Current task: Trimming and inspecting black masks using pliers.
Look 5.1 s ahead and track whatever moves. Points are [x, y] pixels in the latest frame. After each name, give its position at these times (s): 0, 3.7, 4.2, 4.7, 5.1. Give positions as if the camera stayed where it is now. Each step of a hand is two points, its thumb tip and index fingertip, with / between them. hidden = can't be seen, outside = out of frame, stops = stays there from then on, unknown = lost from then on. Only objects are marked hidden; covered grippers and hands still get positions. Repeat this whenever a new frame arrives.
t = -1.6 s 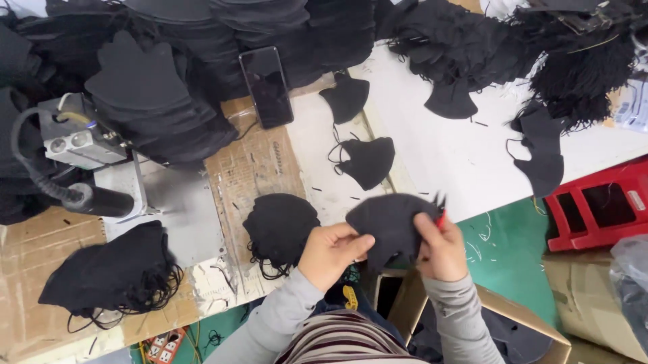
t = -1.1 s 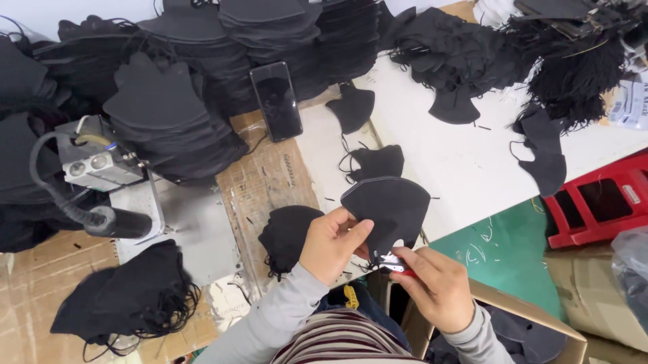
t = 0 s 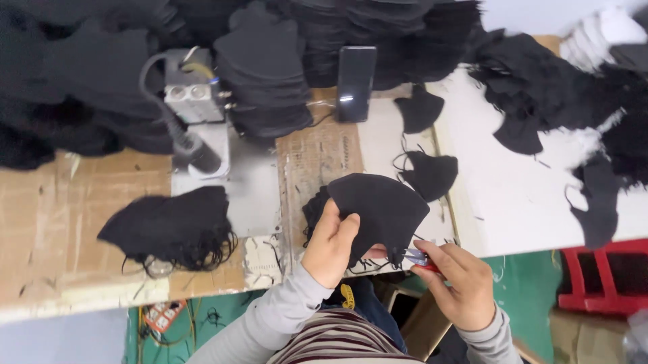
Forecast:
red-handled snips: [423, 262] hidden hidden outside [328, 267]
black face mask: [379, 211] hidden hidden outside [245, 289]

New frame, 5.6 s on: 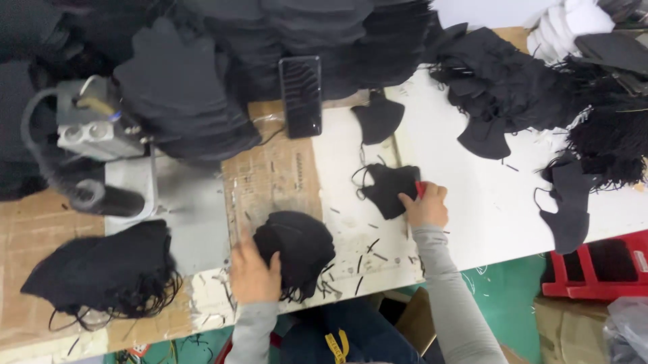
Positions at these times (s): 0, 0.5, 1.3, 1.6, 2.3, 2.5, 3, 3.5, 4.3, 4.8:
red-handled snips: [420, 188] [401, 205] [361, 297] [352, 304] [387, 328] [384, 325] [393, 224] [373, 217] [392, 280] [408, 298]
black face mask: [297, 246] [257, 275] [257, 275] [257, 275] [257, 275] [257, 275] hidden hidden hidden hidden
black face mask: [391, 188] [364, 210] [352, 255] [351, 280] [349, 300] [357, 306] [274, 276] [263, 289] stops
black face mask: hidden hidden [364, 215] [364, 215] [364, 215] [364, 215] [364, 215] [352, 215] [385, 314] [377, 342]
left hand: [275, 254]/[241, 229] [334, 271]/[336, 236] [346, 257]/[340, 270] [347, 270]/[347, 271] [338, 279]/[351, 270] [342, 283]/[355, 270] [259, 266]/[232, 251] [291, 256]/[291, 245] [347, 238]/[349, 241] [340, 238]/[328, 254]
right hand: [401, 192]/[421, 183] [386, 216]/[389, 213] [358, 304]/[362, 280] [346, 312]/[352, 287] [382, 335]/[388, 306] [379, 335]/[386, 305] [376, 226]/[393, 221] [362, 220]/[379, 215] [387, 293]/[376, 283] [394, 306]/[387, 304]

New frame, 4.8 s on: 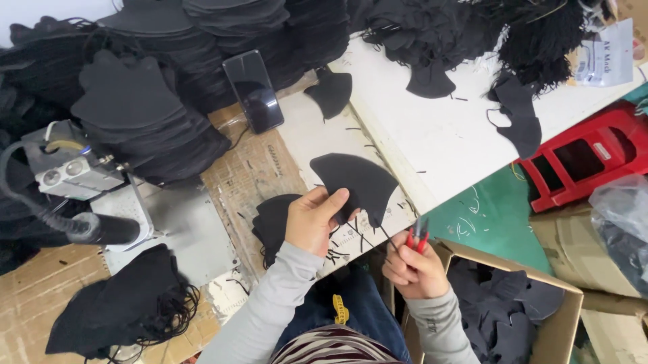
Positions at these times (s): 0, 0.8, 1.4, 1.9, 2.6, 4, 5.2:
red-handled snips: [417, 238] [444, 214] [385, 256] [386, 278] [403, 260] [415, 233] [394, 123]
black face mask: [355, 185] [390, 205] [365, 204] [374, 214] [352, 215] [306, 233] hidden
black face mask: [330, 92] [330, 92] [330, 92] [330, 92] [330, 92] [330, 92] [354, 114]
small stack of black masks: [273, 226] [273, 226] [273, 226] [273, 226] [273, 226] [273, 226] [293, 191]
left hand: [345, 193]/[336, 208] [367, 228]/[366, 222] [363, 223]/[367, 213] [366, 234]/[367, 221] [339, 220]/[346, 205] [297, 234]/[288, 196] [295, 243]/[286, 229]
right hand: [406, 247]/[399, 247] [440, 224]/[428, 213] [381, 265]/[381, 237] [390, 279]/[388, 255] [400, 269]/[399, 242] [402, 231]/[398, 223] [380, 131]/[379, 123]

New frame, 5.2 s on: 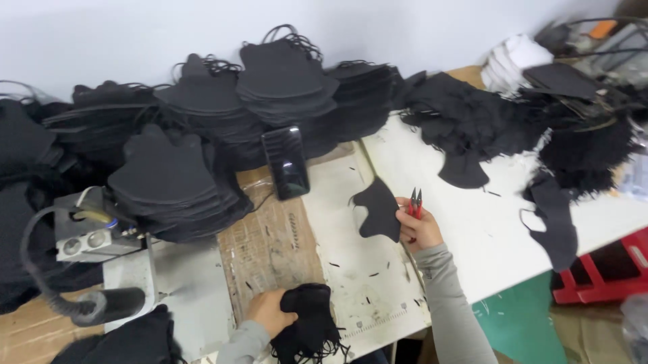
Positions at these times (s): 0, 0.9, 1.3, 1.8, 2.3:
red-handled snips: [415, 206] [333, 228] [364, 267] [349, 311] [378, 232]
small stack of black masks: [307, 320] [287, 340] [272, 337] outside outside
left hand: [294, 316]/[286, 297] [294, 313]/[282, 285] [291, 321]/[284, 304] [309, 337]/[298, 286] [279, 337]/[261, 312]
right hand: [399, 211]/[399, 202] [330, 232]/[326, 225] [369, 269]/[356, 256] [335, 327]/[335, 283] [368, 238]/[366, 224]

